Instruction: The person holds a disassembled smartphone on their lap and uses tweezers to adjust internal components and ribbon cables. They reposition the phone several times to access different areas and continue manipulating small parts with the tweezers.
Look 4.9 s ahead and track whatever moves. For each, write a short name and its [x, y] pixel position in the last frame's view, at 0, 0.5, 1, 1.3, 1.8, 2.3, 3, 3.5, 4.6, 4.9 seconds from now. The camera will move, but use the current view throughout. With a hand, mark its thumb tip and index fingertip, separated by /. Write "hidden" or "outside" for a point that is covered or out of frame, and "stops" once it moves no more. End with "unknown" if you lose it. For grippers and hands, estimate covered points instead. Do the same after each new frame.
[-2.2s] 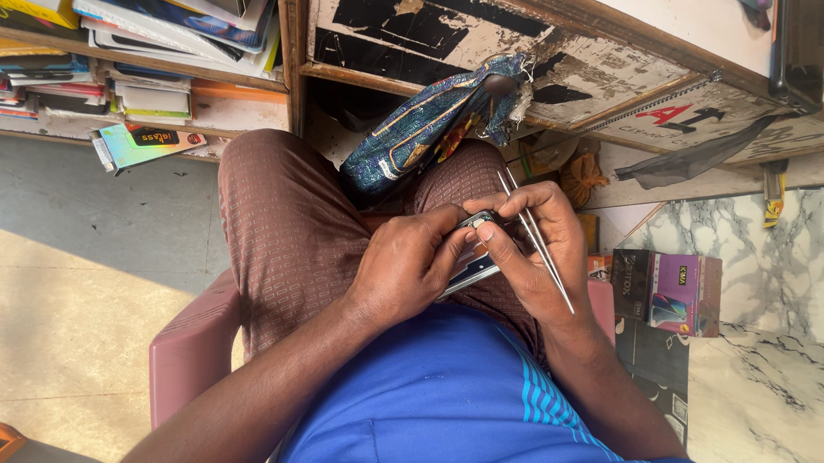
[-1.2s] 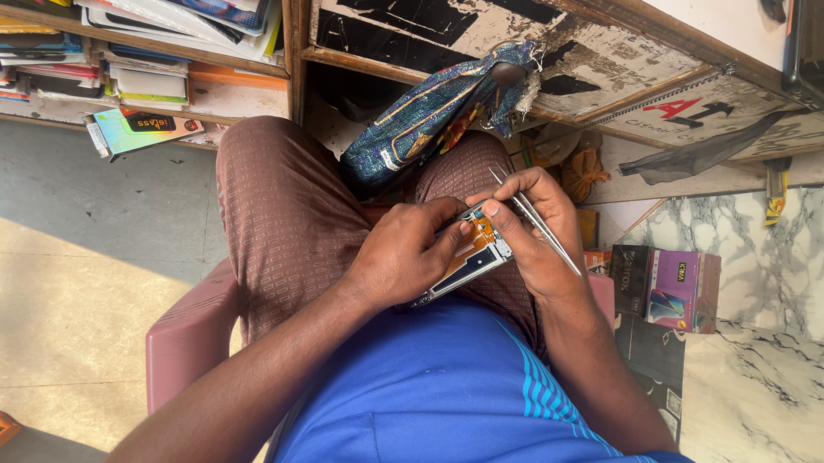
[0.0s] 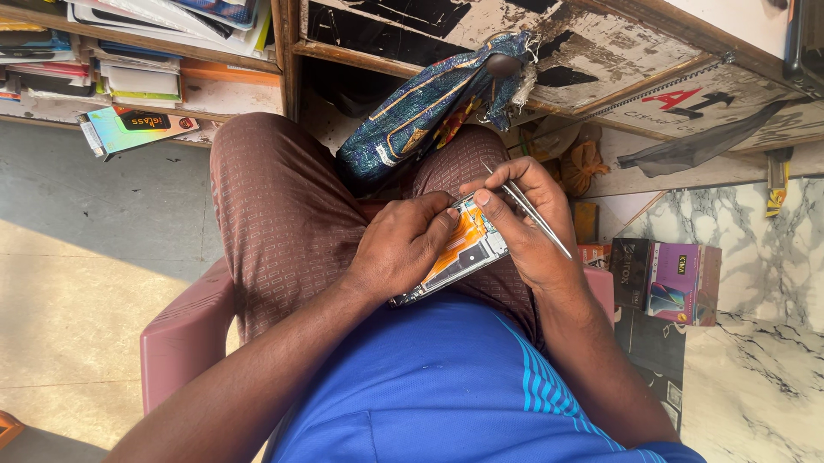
disassembled smartphone with orange ribbon cable: [451, 252] [455, 252] [456, 255] [458, 254] [470, 247] [469, 248] [464, 246] [461, 248] [441, 239] [443, 242]
metal tweezers: [529, 212] [523, 218] [518, 222] [523, 223] [518, 230] [518, 229] [518, 219] [516, 218] [524, 215] [534, 216]
left hand: [454, 212]/[451, 224] [448, 211]/[442, 236] [449, 215]/[441, 236] [455, 216]/[441, 231] [466, 224]/[439, 230] [465, 224]/[439, 230] [461, 212]/[439, 223] [455, 210]/[439, 223] [444, 192]/[439, 209] [446, 197]/[440, 216]
right hand: [481, 194]/[491, 182] [475, 201]/[486, 189] [471, 207]/[482, 195] [478, 211]/[486, 195] [470, 220]/[477, 202] [469, 219]/[474, 205] [473, 207]/[470, 196] [472, 205]/[467, 197] [488, 197]/[477, 175] [495, 195]/[489, 168]

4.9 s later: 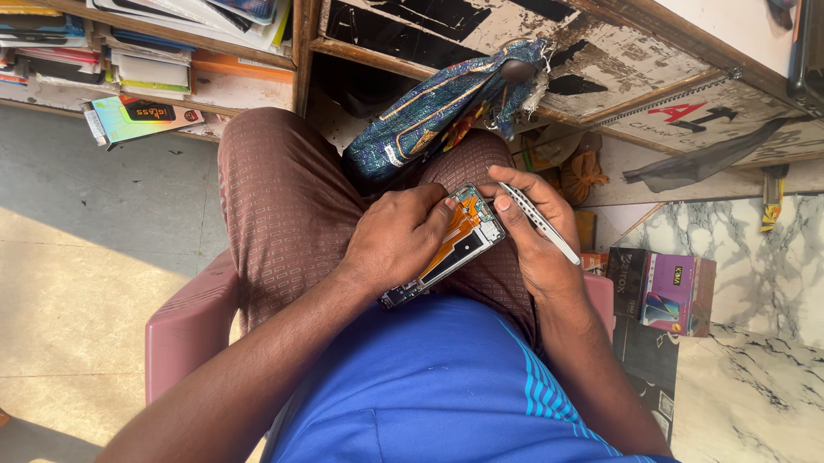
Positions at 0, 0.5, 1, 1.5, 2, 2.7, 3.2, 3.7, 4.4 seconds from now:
disassembled smartphone with orange ribbon cable: [447, 244] [446, 246] [445, 246] [439, 246] [462, 198] [439, 185] [440, 182] [452, 199] [448, 191]
metal tweezers: [537, 221] [538, 222] [542, 216] [532, 222] [574, 210] [541, 224] [533, 234] [526, 264] [528, 236]
left hand: [452, 200]/[444, 218] [459, 210]/[444, 217] [452, 207]/[441, 220] [447, 203]/[440, 216] [399, 118]/[425, 153] [406, 151]/[416, 127] [427, 171]/[419, 140] [434, 179]/[428, 117] [430, 166]/[417, 97]
right hand: [500, 199]/[494, 173] [502, 197]/[496, 172] [507, 193]/[498, 172] [488, 206]/[485, 181] [540, 182]/[543, 159] [503, 213]/[492, 181] [487, 220]/[490, 198] [475, 258]/[496, 236] [487, 241]/[491, 202]

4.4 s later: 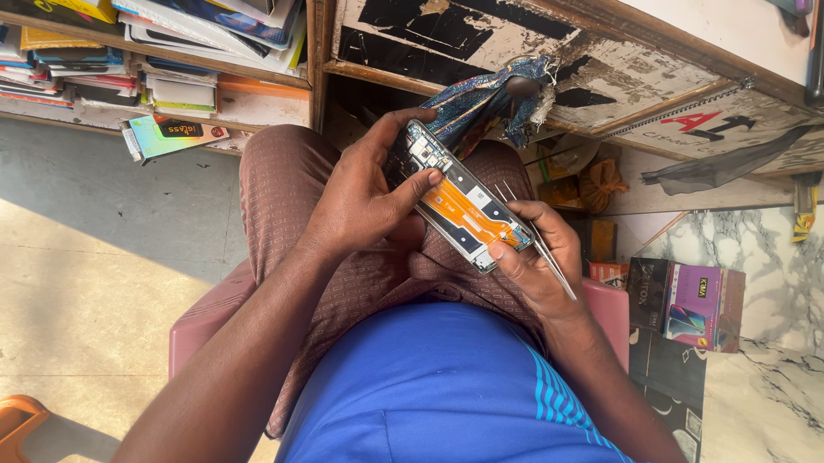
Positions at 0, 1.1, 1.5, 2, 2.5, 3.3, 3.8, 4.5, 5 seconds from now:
metal tweezers: [541, 244] [559, 231] [563, 234] [565, 235] [558, 245] [521, 223] [517, 245] [513, 243] [522, 236]
left hand: [443, 177]/[430, 111] [418, 145]/[424, 120] [417, 137]/[420, 121] [417, 141]/[420, 128] [405, 147]/[427, 123] [416, 141]/[425, 128] [421, 133]/[420, 142] [419, 132]/[426, 116] [410, 133]/[433, 156]
right hand: [499, 248]/[503, 211] [524, 219]/[507, 185] [526, 215]/[516, 203] [530, 213]/[519, 203] [516, 227]/[509, 183] [505, 226]/[484, 196] [495, 251]/[465, 208] [472, 257]/[468, 208] [457, 255]/[498, 198]

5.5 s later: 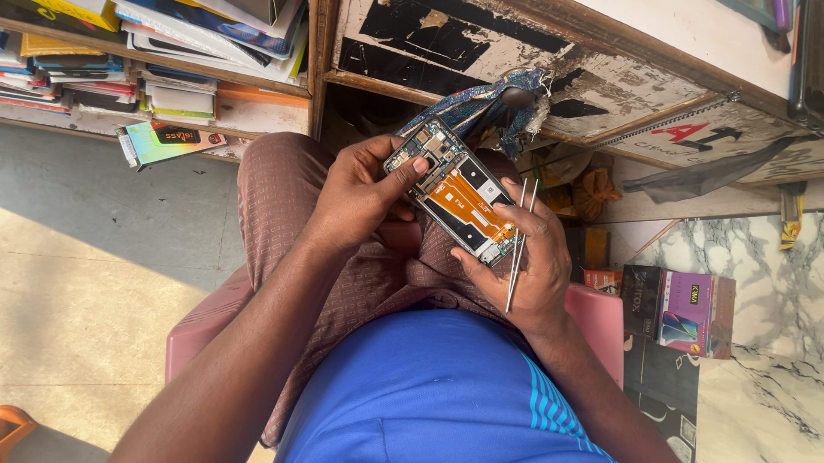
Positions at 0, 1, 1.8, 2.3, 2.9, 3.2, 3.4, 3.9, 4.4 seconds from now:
disassembled smartphone with orange ribbon cable: [453, 193] [444, 191] [435, 193] [439, 213] [424, 209] [425, 210] [432, 217] stops
metal tweezers: [520, 244] [520, 242] [525, 250] [502, 233] outside outside stops
black smartphone: [809, 62] [809, 62] [809, 62] [809, 62] [809, 62] [809, 50] [809, 43] [811, 52] outside
left hand: [425, 162]/[429, 162] [420, 159]/[422, 155] [415, 159]/[416, 157] [427, 182]/[425, 177] [407, 178]/[405, 179] [407, 178]/[406, 180] [414, 185]/[414, 185] stops
right hand: [456, 253]/[501, 205] [457, 264]/[500, 199] [480, 242]/[487, 201] [453, 248]/[490, 189] [707, 1]/outside outside [761, 88]/outside [744, 94]/outside [760, 121]/outside

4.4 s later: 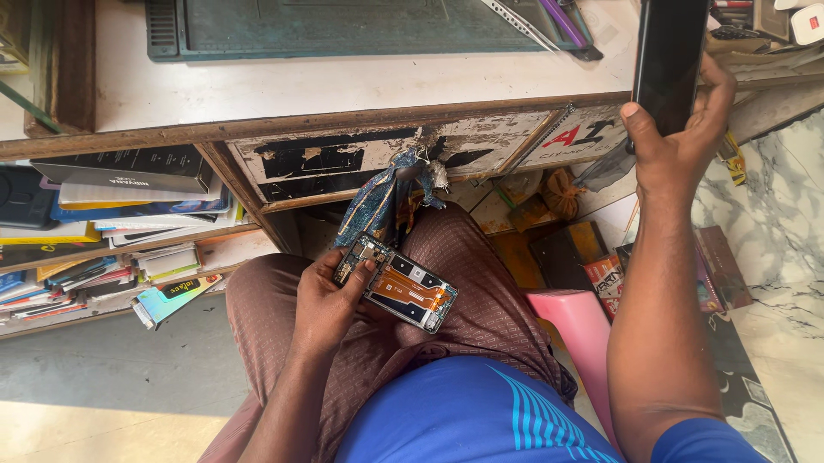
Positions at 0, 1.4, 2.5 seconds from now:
black smartphone: [669, 62] [634, 67] [641, 65]
right hand: [628, 107]/[693, 65] [616, 105]/[688, 67] [455, 278]/[443, 257]

